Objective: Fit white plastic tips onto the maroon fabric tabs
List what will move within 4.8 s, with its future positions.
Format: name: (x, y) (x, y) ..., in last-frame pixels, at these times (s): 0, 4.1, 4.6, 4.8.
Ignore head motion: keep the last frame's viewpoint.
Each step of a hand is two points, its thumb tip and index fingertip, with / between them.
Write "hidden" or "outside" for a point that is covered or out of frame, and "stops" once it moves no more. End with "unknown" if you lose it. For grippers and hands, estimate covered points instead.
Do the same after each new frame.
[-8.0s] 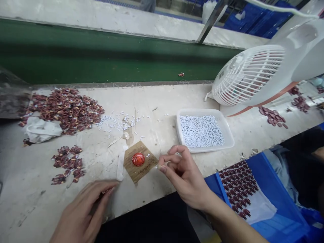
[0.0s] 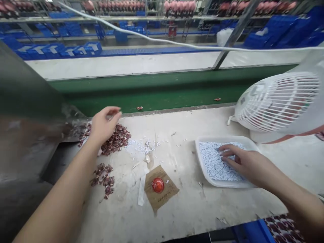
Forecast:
small white plastic tip: hidden (161, 232) (153, 242) (154, 242)
right hand: (226, 156)/(220, 152) (165, 225)/(186, 220) outside/(181, 233) (157, 241)/(180, 235)

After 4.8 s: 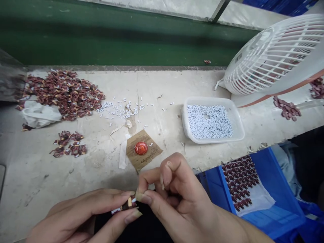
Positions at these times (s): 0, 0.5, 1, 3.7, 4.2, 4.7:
right hand: (138, 198)/(163, 189) (213, 121)/(211, 120) (208, 120)/(205, 119) (151, 192)/(152, 160) (135, 220)/(151, 171) (147, 192)/(153, 164)

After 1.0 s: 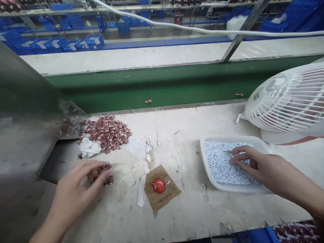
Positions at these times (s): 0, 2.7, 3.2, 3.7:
left hand: (112, 165)/(109, 161) outside/(167, 239) outside unknown
right hand: (235, 158)/(231, 156) outside/(170, 206) outside/(169, 219) outside/(171, 209)

